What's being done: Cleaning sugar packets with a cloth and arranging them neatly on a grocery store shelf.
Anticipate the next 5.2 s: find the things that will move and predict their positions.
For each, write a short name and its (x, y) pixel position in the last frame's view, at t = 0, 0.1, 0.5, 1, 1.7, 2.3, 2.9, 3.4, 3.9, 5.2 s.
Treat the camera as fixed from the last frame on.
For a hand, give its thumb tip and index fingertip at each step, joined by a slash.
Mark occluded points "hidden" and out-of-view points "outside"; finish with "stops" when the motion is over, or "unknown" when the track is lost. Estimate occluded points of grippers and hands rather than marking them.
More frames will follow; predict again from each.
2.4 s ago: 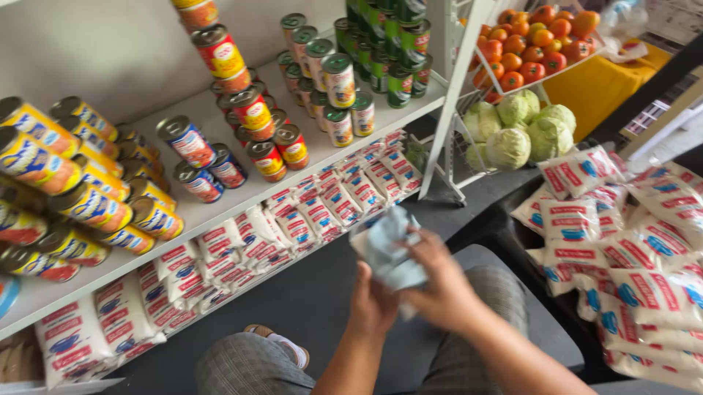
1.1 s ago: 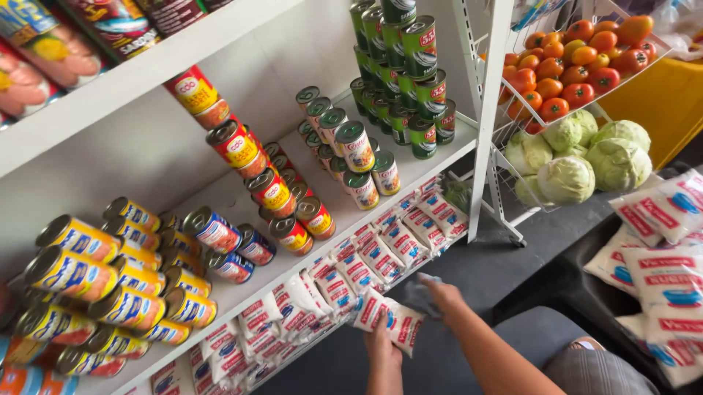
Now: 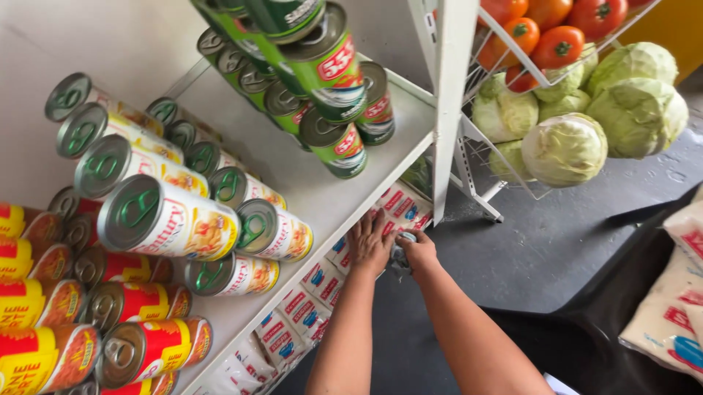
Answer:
light blue cloth: (402, 252) (403, 258) (400, 217) outside outside outside outside outside (405, 338) (404, 295)
white sugar packet: hidden hidden hidden hidden outside outside outside outside (349, 291) (353, 239)
left hand: (396, 231)/(382, 211) (402, 235)/(382, 211) (365, 282)/(340, 261) (373, 362)/(365, 339) outside outside outside outside (345, 279)/(335, 287) (344, 242)/(315, 239)
right hand: (395, 236)/(404, 229) (403, 247)/(410, 241) (404, 219)/(413, 213) outside outside outside outside/(370, 373) outside (426, 295)/(421, 305) (430, 276)/(416, 286)

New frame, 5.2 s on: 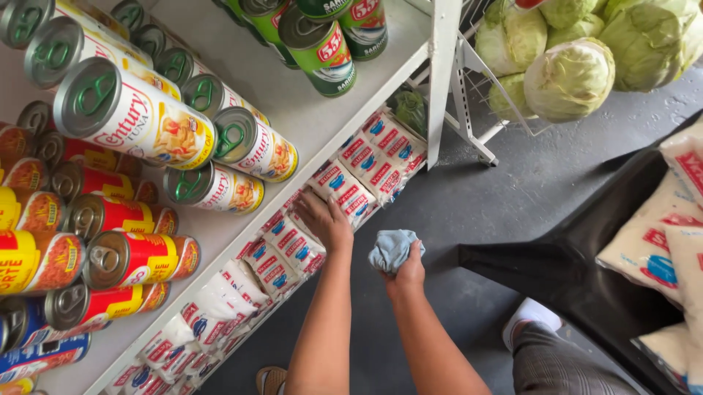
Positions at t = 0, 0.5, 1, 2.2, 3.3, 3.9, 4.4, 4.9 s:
light blue cloth: (393, 250) (340, 271) hidden (480, 334) outside (355, 349) (381, 314) (389, 310)
white sugar packet: (343, 192) (350, 205) stops
white sugar packet: hidden hidden hidden (457, 378) outside (329, 351) (332, 240) (336, 225)
left hand: (333, 196)/(303, 192) (354, 310)/(344, 292) (314, 388)/(314, 364) outside outside/(310, 379) (326, 357)/(317, 335) (340, 241)/(315, 243) (334, 224)/(313, 211)
right hand: (421, 232)/(407, 241) (352, 265)/(346, 255) unknown

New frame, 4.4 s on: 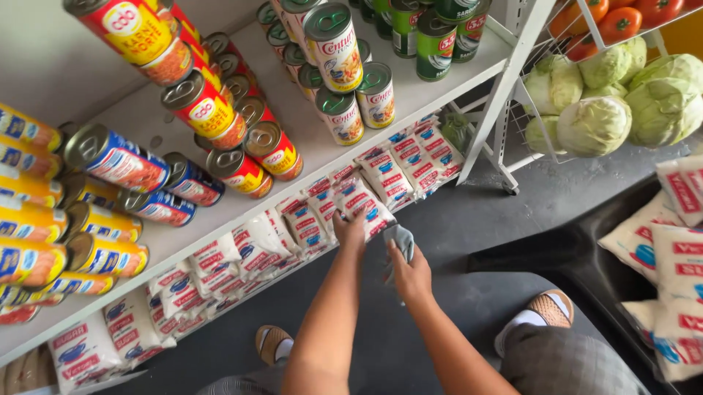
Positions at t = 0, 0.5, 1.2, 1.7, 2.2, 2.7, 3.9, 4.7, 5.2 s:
light blue cloth: (400, 244) (407, 242) (553, 214) (560, 201) (681, 238) (421, 235) (395, 275) (353, 248) (361, 239)
white sugar packet: hidden hidden outside outside outside (394, 308) (348, 260) (334, 217) (335, 210)
left hand: (368, 206)/(345, 206) (365, 194)/(350, 181) (518, 234)/(527, 202) outside outside (418, 332)/(360, 254) (348, 254)/(339, 256) (342, 218)/(315, 214) (346, 237)/(327, 204)
right hand: (383, 242)/(388, 254) (401, 244)/(399, 245) (522, 233)/(568, 204) (640, 213)/(615, 191) (670, 226)/(615, 188) (397, 262)/(408, 244) (385, 252)/(388, 260) (354, 237)/(356, 228) (361, 229)/(372, 213)

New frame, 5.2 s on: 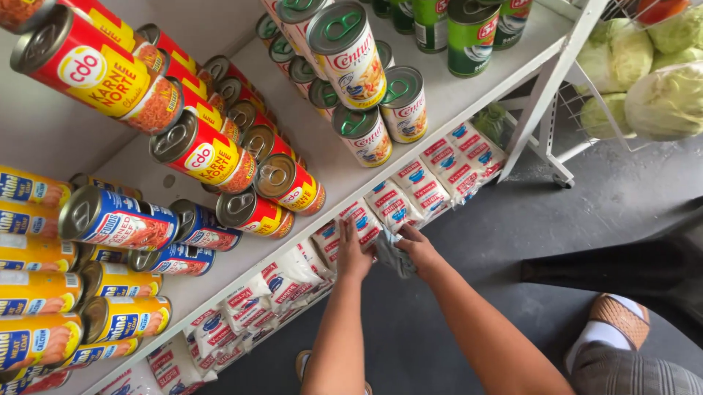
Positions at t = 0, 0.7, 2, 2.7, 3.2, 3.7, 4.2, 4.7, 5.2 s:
light blue cloth: (391, 252) (511, 195) outside (411, 295) (390, 289) (418, 308) (426, 290) (406, 287) (417, 281)
white sugar packet: hidden hidden outside (432, 391) (390, 311) (347, 314) (370, 273) (338, 244) (335, 245)
left hand: (376, 250)/(351, 217) (400, 275)/(394, 252) (463, 383)/(449, 309) outside/(423, 307) (396, 293)/(388, 273) (360, 306)/(339, 277) (372, 262)/(350, 263) (342, 232)/(323, 229) (365, 244)/(339, 232)
right hand: (390, 242)/(401, 221) (562, 170)/(536, 165) outside (400, 303)/(407, 290) (405, 310)/(407, 291) (405, 279)/(391, 290) (410, 291)/(426, 288) (394, 281)/(406, 286) (405, 274)/(416, 277)

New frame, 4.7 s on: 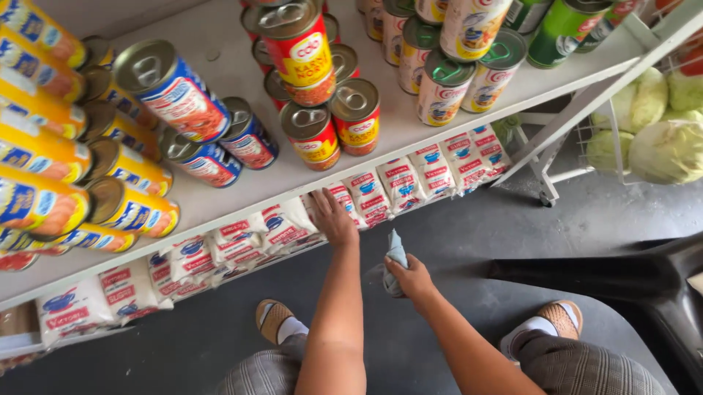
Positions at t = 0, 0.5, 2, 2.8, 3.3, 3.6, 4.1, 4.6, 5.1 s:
light blue cloth: (394, 263) (408, 260) outside (429, 251) (484, 234) (496, 243) (455, 359) (449, 343) (452, 326)
white sugar packet: hidden hidden outside (430, 309) (466, 311) (429, 297) (403, 229) (425, 269) (456, 273)
left hand: (342, 195)/(325, 186) (364, 212)/(343, 194) (451, 336)/(451, 299) (443, 332)/(430, 275) (455, 328)/(463, 287) (411, 319)/(421, 272) (386, 274)/(389, 218) (439, 337)/(433, 262) (473, 271)/(476, 262)
right hand: (385, 255)/(392, 263) (400, 250)/(406, 256) outside (448, 263)/(439, 226) (485, 233)/(483, 243) (523, 225)/(507, 242) (440, 345)/(426, 261) (445, 300)/(450, 273) (456, 284)/(465, 254)

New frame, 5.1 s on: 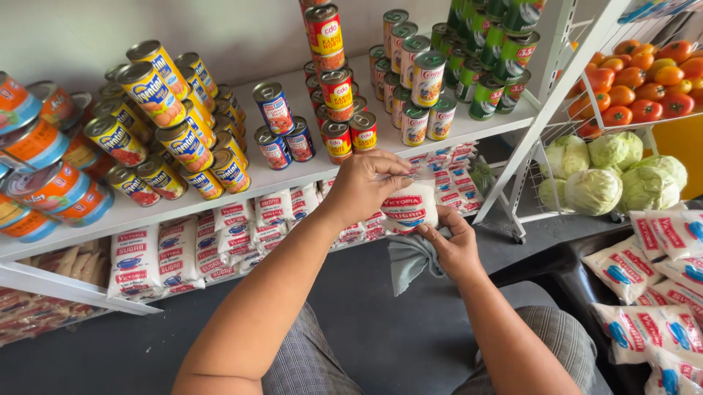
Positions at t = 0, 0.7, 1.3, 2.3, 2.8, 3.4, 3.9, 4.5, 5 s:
light blue cloth: (411, 259) (411, 278) (414, 276) (406, 273) (396, 290) (392, 291) (403, 288) outside outside
white sugar packet: (409, 205) (410, 210) (430, 215) (402, 214) (353, 218) hidden hidden hidden hidden
white sugar packet: (668, 233) (668, 233) (668, 233) (668, 233) (668, 233) (668, 233) (668, 233) (668, 233) (687, 229)
left hand: (409, 182)/(411, 177) (422, 185)/(426, 184) (433, 190)/(437, 189) (383, 192)/(383, 186) (343, 204)/(348, 202) (328, 180)/(322, 174) (303, 191)/(296, 184) (587, 243)/(586, 230) (677, 256)/(665, 214)
right hand: (414, 228)/(421, 211) (408, 254)/(421, 210) (414, 242)/(419, 225) (402, 237)/(407, 223) (388, 258)/(388, 245) (382, 270)/(383, 254) (394, 268)/(393, 251) outside outside

